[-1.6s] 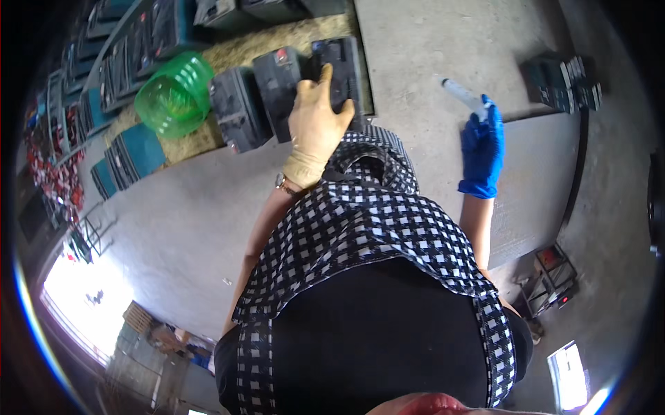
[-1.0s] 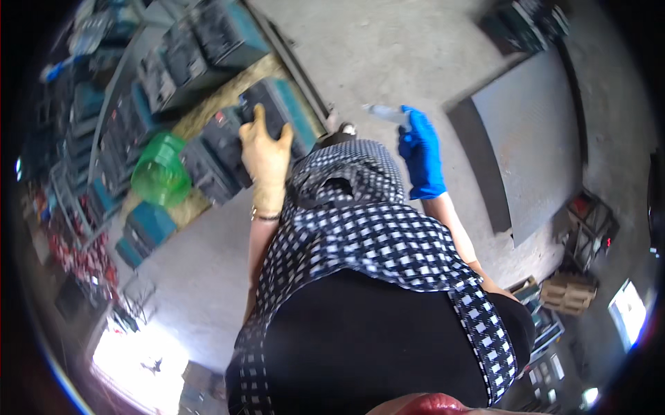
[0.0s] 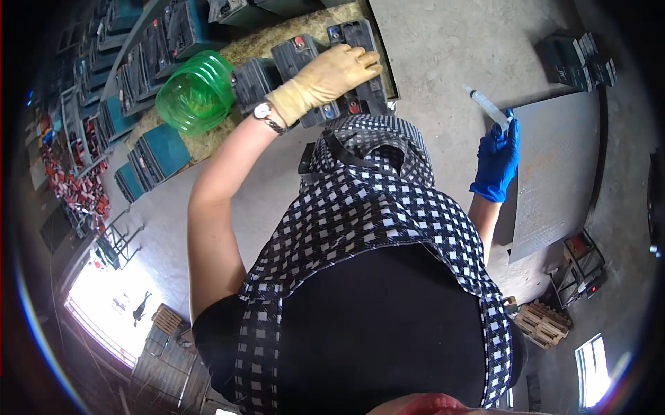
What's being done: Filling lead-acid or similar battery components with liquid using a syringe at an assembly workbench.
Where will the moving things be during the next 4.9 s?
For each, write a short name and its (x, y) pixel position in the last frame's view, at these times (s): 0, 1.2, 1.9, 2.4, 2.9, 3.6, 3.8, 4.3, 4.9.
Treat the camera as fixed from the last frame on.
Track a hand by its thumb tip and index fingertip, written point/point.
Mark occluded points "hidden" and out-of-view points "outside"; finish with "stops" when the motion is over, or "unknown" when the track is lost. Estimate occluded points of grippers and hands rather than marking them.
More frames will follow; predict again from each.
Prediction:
clear plastic syringe: (489, 108) (418, 39) (431, 38) (242, 79) (257, 73) (269, 76) (280, 67) (266, 55) (246, 80)
plain black battery cover strip: (363, 68) (371, 48) stops
black battery cover strip with red and white sticker: (140, 166) (140, 166) (140, 166) (140, 166) (140, 166) (140, 166) (140, 166) (143, 159) (146, 152)
left hand: (359, 76)/(375, 67) (247, 129)/(246, 127) (212, 130)/(217, 129) (244, 78)/(258, 62) (259, 65)/(264, 54) (276, 58)/(276, 61) (285, 51)/(286, 53) (272, 45)/(287, 40) (166, 133)/(158, 138)
right hand: (513, 124)/(504, 112) (470, 59)/(443, 39) (478, 65)/(457, 38) (239, 84)/(235, 75) (250, 79)/(245, 67) (262, 83)/(255, 71) (268, 78)/(260, 65) (232, 67)/(243, 50) (248, 77)/(258, 61)

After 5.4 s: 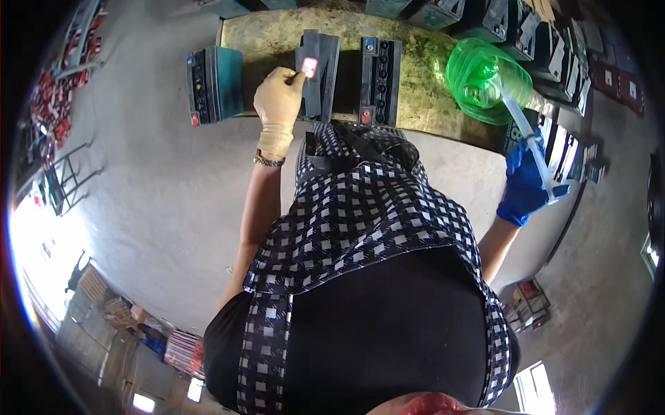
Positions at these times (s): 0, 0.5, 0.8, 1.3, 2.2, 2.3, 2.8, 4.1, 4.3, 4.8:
clear plastic syringe: (525, 131) (458, 99) (455, 95) (454, 91) (454, 53) (455, 52) (458, 72) (449, 90) (446, 98) (432, 95)
black battery cover strip with red and white sticker: (309, 72) (319, 83) stops
left hand: (305, 75)/(296, 74) (391, 54)/(389, 48) (393, 53)/(389, 49) (399, 55)/(393, 53) (399, 71)/(394, 74) (400, 71)/(395, 73) (402, 69)/(397, 68) (403, 85)/(396, 86) (400, 85)/(396, 86) (396, 69)/(403, 56)
right hand: (569, 183)/(540, 132) (530, 121)/(452, 84) (524, 113)/(450, 82) (521, 100)/(448, 79) (523, 41)/(466, 46) (523, 42)/(466, 45) (533, 73)/(475, 63) (501, 90)/(472, 82) (489, 98)/(465, 89) (467, 100)/(445, 91)

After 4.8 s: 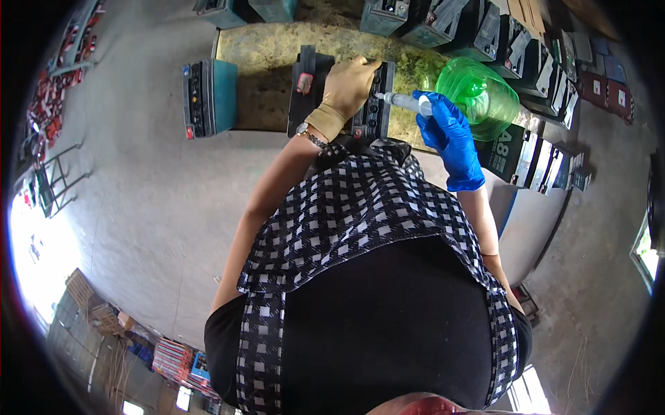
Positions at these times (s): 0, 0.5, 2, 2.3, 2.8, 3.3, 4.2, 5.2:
clear plastic syringe: (405, 102) (405, 101) (459, 124) (463, 131) (461, 141) (472, 135) (492, 139) (420, 128)
left hand: (373, 75)/(380, 64) (361, 88)/(378, 79) (456, 123)/(463, 135) (454, 121)/(457, 128) (456, 120)/(459, 127) (464, 118)/(467, 128) (355, 104)/(354, 99) (374, 104)/(372, 103)
right hand: (435, 106)/(417, 98) (428, 104)/(413, 95) (469, 131)/(470, 131) (473, 134)/(478, 133) (476, 150)/(481, 147) (498, 151)/(495, 146) (536, 165)/(493, 133) (477, 121)/(421, 118)

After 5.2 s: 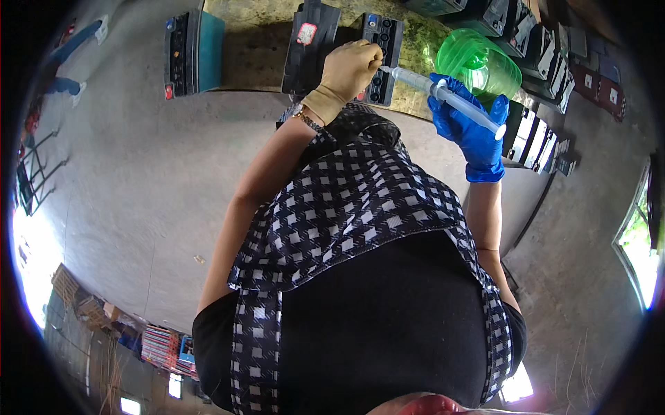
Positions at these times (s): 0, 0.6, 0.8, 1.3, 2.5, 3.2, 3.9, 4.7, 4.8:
clear plastic syringe: (439, 91) (433, 77) (433, 71) (424, 67) (425, 88) (423, 88) (433, 114) (466, 123) (469, 125)
left hand: (378, 61)/(377, 60) (373, 74)/(369, 72) (373, 82)/(369, 80) (370, 82)/(366, 80) (374, 98)/(368, 95) (375, 90)/(370, 87) (389, 76)/(396, 69) (416, 97)/(431, 90) (417, 99)/(432, 93)
right hand: (505, 92)/(437, 80) (530, 96)/(434, 71) (515, 79)/(436, 63) (491, 62)/(435, 56) (483, 85)/(437, 77) (469, 91)/(435, 82) (464, 118)/(443, 108) (491, 136)/(477, 125) (492, 136)/(478, 125)

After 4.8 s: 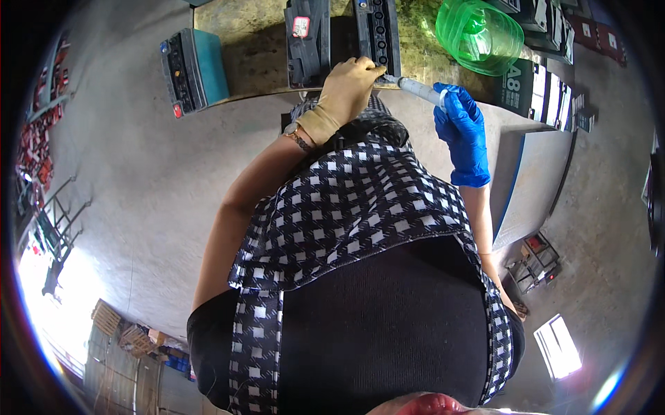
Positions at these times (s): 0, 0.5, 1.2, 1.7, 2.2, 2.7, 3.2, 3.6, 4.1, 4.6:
clear plastic syringe: (420, 90) (393, 82) (384, 69) (406, 70) (462, 76) (433, 55) (435, 62) (441, 75) (445, 72) (463, 65)
black battery cover strip with red and white sticker: (301, 31) (301, 31) (234, 51) (299, 44) (291, 42) (274, 39) stops
left hand: (368, 79)/(384, 69) (311, 100)/(325, 83) (230, 66)/(206, 60) (300, 63)/(276, 36) (323, 47)/(309, 26) (439, 50)/(453, 58) (435, 54)/(443, 61) (436, 57)/(438, 63) (437, 54)/(444, 62) (430, 60)/(429, 64)
right hand: (448, 95)/(433, 88) (422, 84)/(408, 77) (424, 69)/(407, 61) (443, 76)/(428, 67) (493, 89)/(479, 80) (441, 61)/(444, 58) (444, 65)/(452, 57) (453, 79)/(459, 71) (470, 80)/(472, 72) (477, 87)/(469, 59)

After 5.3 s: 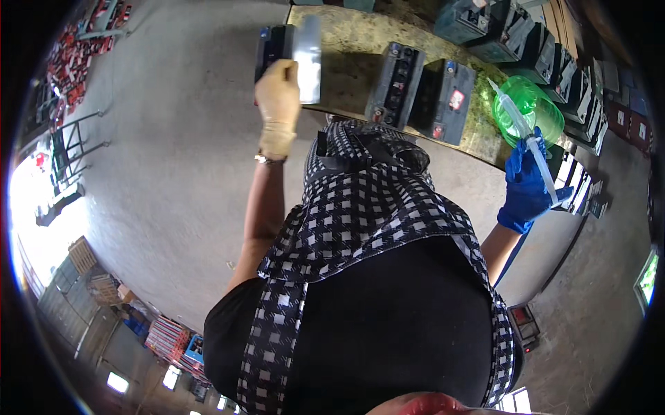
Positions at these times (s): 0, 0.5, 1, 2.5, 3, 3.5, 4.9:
clear plastic syringe: (526, 135) (480, 106) (453, 90) (462, 75) (453, 86) (450, 82) (442, 103)
plain black battery cover strip: (309, 59) (281, 72) stops
left hand: (301, 66)/(296, 68) (383, 61)/(383, 55) (408, 60)/(401, 53) (411, 80)/(408, 77) (410, 78)/(404, 74) (409, 92)/(404, 91) (402, 83)/(417, 75)
right hand: (573, 193)/(535, 133) (545, 143)/(489, 101) (517, 101)/(454, 82) (521, 79)/(472, 65) (498, 86)/(463, 77) (500, 83)/(468, 76) (471, 108)/(458, 100)

